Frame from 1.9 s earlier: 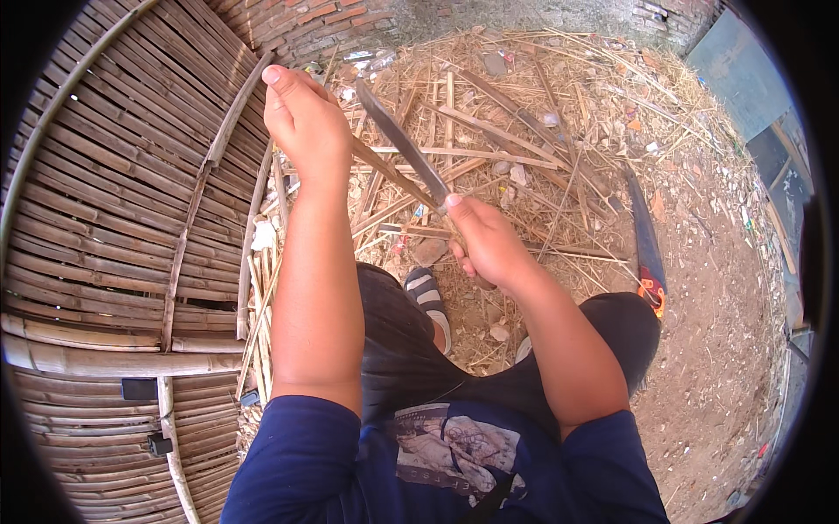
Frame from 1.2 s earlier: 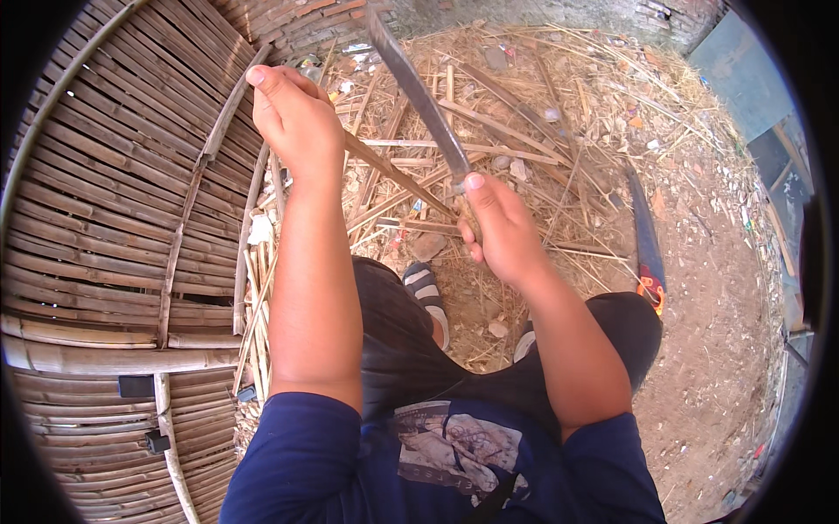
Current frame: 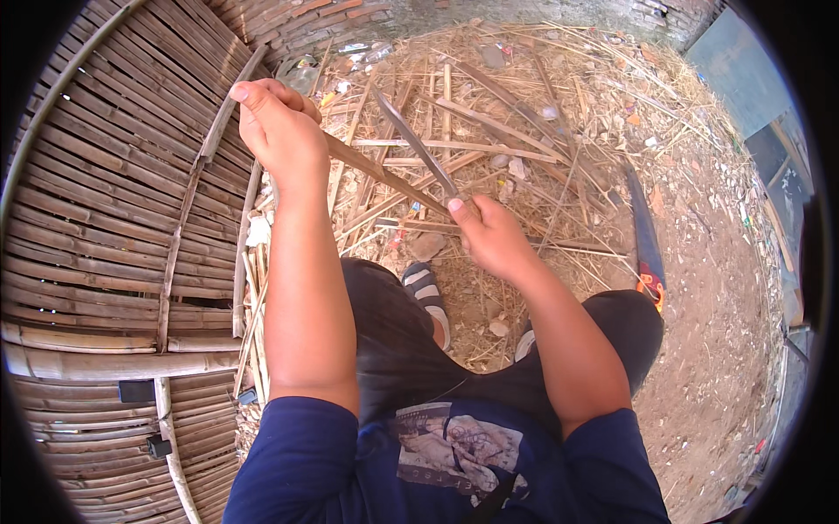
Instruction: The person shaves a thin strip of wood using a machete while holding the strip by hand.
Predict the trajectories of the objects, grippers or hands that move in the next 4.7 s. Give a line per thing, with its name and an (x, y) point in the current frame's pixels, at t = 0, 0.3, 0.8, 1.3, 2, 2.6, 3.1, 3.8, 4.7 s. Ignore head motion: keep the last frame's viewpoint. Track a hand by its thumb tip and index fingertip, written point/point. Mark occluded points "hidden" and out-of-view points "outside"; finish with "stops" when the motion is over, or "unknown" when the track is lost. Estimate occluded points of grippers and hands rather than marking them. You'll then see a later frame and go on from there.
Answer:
machete with wooden handle: (426, 157) (394, 184) (404, 182) (421, 137) (392, 185) (383, 191) (396, 195) (466, 125) (574, 100)
thin brown bamboo strip: (367, 166) (370, 163) (378, 161) (375, 166) (371, 168) (364, 178) (374, 174) (407, 163) (525, 120)
left hand: (227, 86)/(286, 99) (227, 87)/(287, 98) (233, 81)/(295, 94) (234, 81)/(292, 97) (222, 94)/(285, 103) (210, 110)/(270, 115) (219, 100)/(282, 115) (269, 68)/(319, 101) (346, 18)/outside
right hand: (453, 204)/(463, 222) (421, 228)/(438, 241) (424, 225)/(439, 235) (434, 212)/(443, 231) (432, 253)/(443, 233) (424, 258)/(437, 236) (427, 251)/(440, 228) (466, 208)/(474, 196) (520, 157)/(535, 150)

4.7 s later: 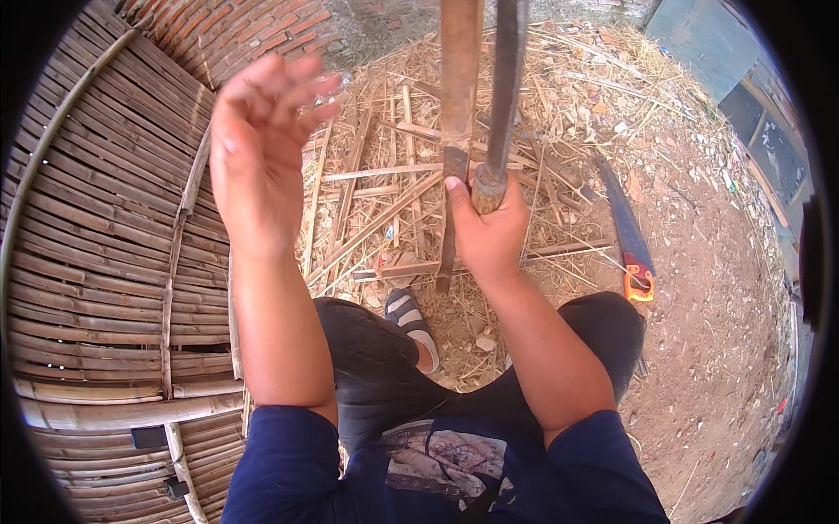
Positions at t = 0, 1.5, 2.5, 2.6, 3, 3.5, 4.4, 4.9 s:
machete with wooden handle: (503, 111) (555, 214) (352, 223) (350, 222) (358, 222) (359, 223) (377, 222) (380, 223)
thin brown bamboo strip: (456, 144) (343, 206) (320, 214) (320, 213) (330, 215) stops
left hand: (214, 131)/(287, 67) (127, 265)/(172, 204) (225, 205)/(249, 207) (224, 206)/(248, 207) (234, 196)/(260, 200) (232, 196)/(259, 204) stops
right hand: (455, 183)/(472, 173) (522, 203)/(511, 215) (382, 276)/(412, 274) (383, 277)/(416, 276) (391, 273)/(423, 273) (394, 273)/(427, 276) (409, 268)/(438, 266) (413, 271)/(437, 267)

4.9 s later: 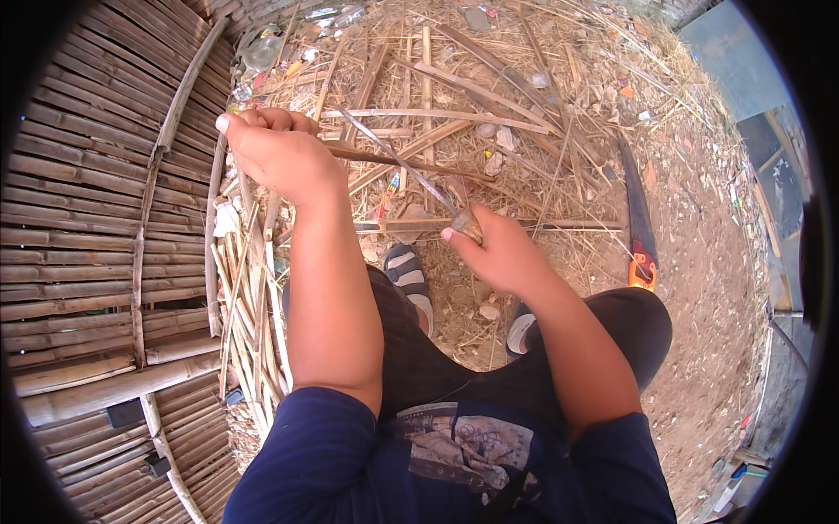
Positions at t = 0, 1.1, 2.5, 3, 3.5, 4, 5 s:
machete with wooden handle: (412, 172) (428, 181) (415, 174) (425, 181) (421, 178) (422, 179) (444, 182)
thin brown bamboo strip: (367, 157) (343, 167) (365, 160) (362, 157) (364, 155) (360, 158) (355, 159)
left hand: (218, 119)/(266, 133) (150, 127)/(207, 124) (210, 117)/(248, 122) (207, 118)/(239, 124) (202, 117)/(236, 121) (200, 124)/(232, 128) (194, 134)/(226, 136)
right hand: (449, 236)/(473, 232) (474, 243)/(492, 231) (452, 233)/(473, 232) (456, 237)/(481, 234) (448, 232)/(470, 231) (443, 231)/(466, 230) (454, 231)/(471, 228)

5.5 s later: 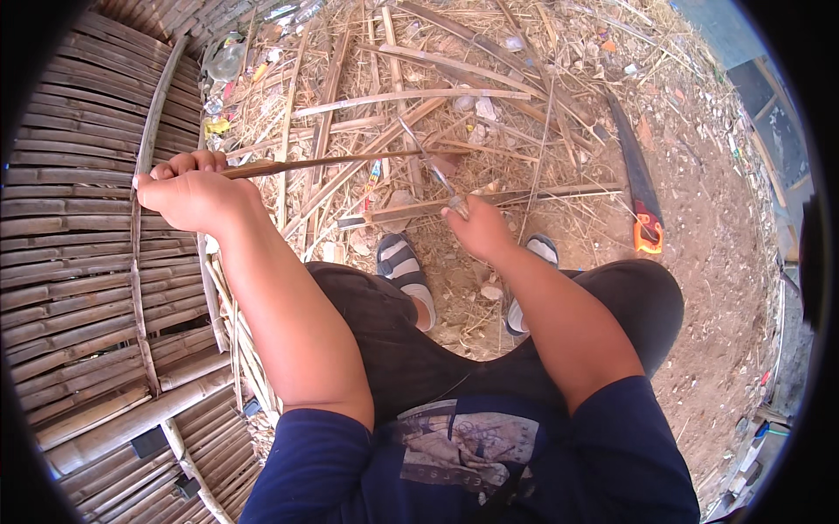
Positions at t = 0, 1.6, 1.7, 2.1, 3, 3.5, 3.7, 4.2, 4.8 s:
machete with wooden handle: (431, 166) (401, 176) (393, 180) (424, 177) (416, 171) (422, 184) (414, 182) (358, 182) (353, 194)
thin brown bamboo strip: (308, 164) (284, 183) (286, 182) (287, 183) (292, 177) (295, 183) (294, 187) stops
left hand: (141, 179)/(170, 175) (86, 217)/(110, 212) (86, 216)/(110, 212) (91, 223)/(114, 215) (101, 199)/(128, 193) (94, 190)/(122, 188) (87, 200)/(117, 200) (104, 201)/(126, 201) (106, 192)/(129, 195)
right hand: (446, 213)/(466, 214) (428, 227)/(446, 219) (421, 229)/(440, 220) (446, 227)/(459, 218) (440, 225)/(452, 214) (440, 233)/(452, 221) (438, 231)/(448, 220) (413, 238)/(422, 220) (413, 247)/(420, 224)

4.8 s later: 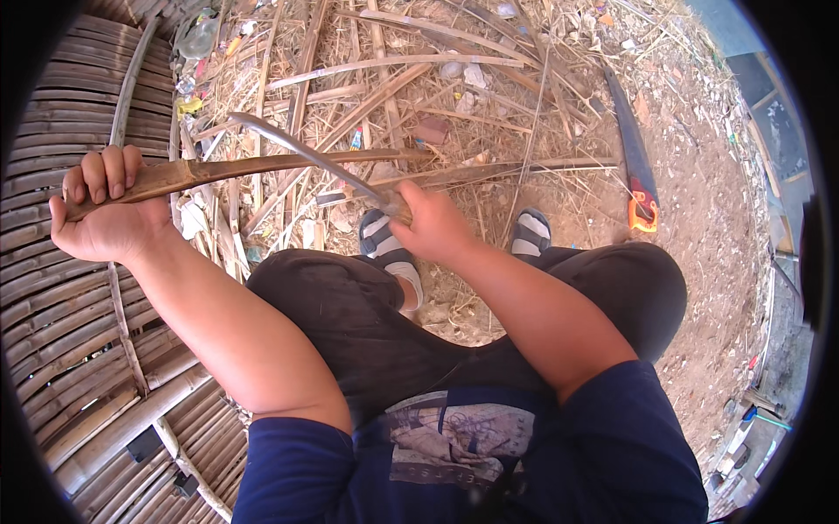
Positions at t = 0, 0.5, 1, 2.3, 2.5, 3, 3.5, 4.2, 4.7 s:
machete with wooden handle: (333, 168) (317, 162) (354, 151) (298, 160) (377, 164) (366, 162) (304, 162) (383, 165) (296, 170)
right hand: (400, 224)/(407, 198) (386, 220)/(398, 197) (393, 217)/(403, 195) (373, 221)/(376, 191) (408, 214)/(415, 198) (409, 225)/(417, 206) (382, 218)/(384, 187) (417, 221)/(425, 200) (380, 221)/(382, 191)

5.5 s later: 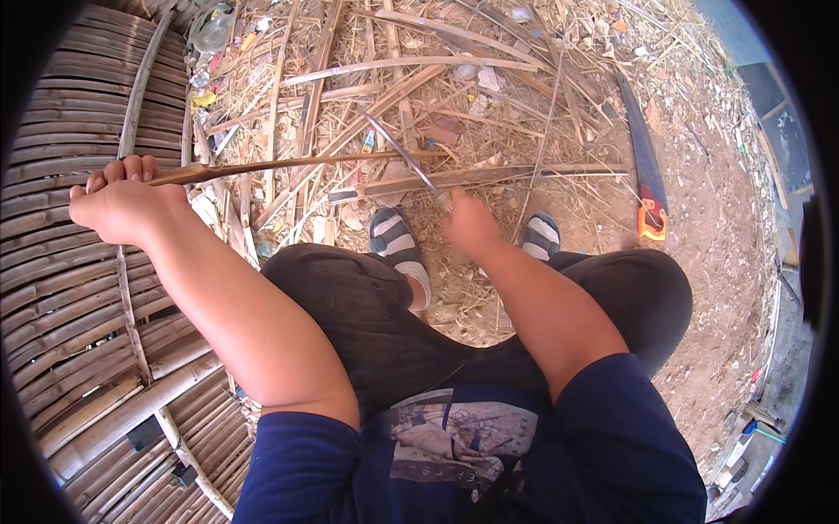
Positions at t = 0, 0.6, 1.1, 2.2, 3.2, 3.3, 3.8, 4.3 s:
machete with wooden handle: (410, 162) (435, 173) (354, 155) (377, 166) (432, 178) (413, 177) (429, 174) (414, 171)
left hand: (82, 191)/(102, 180) (82, 200)/(102, 185) (77, 203)/(96, 190) (79, 205)/(99, 188) (97, 212)/(125, 183) (91, 222)/(116, 194) (87, 196)/(106, 191) unknown
right hand: (442, 221)/(450, 200) (454, 231)/(461, 214) (409, 218)/(418, 195) (426, 219)/(433, 200) (459, 230)/(469, 216) (450, 230)/(458, 214) (452, 228)/(462, 213) (443, 224)/(453, 207)

